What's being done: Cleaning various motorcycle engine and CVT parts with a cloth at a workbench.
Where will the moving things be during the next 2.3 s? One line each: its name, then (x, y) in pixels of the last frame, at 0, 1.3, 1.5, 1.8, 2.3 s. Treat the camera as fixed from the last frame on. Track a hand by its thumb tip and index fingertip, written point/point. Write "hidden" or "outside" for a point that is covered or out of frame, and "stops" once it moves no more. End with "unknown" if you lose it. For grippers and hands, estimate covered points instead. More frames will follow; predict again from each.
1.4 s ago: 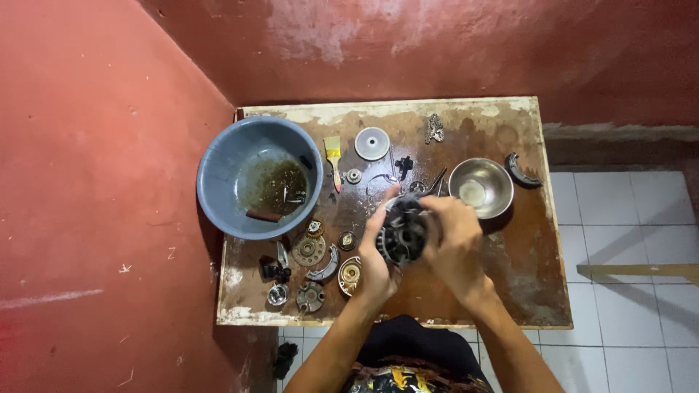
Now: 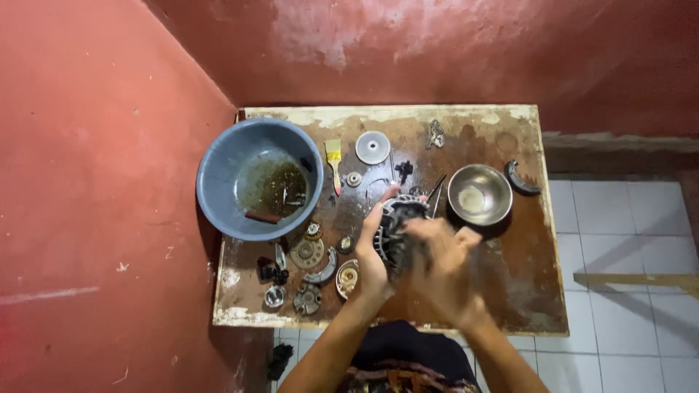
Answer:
round finned metal pulley: (399, 228) (406, 217) (404, 217) (407, 214) (415, 207)
dark patterned cleaning cloth: (400, 242) (401, 236) (406, 232) (403, 233) (418, 207)
right hand: (411, 235)/(408, 222) (417, 221)/(423, 211) (411, 226)/(415, 214) (405, 246)/(416, 227) (433, 193)/(433, 180)

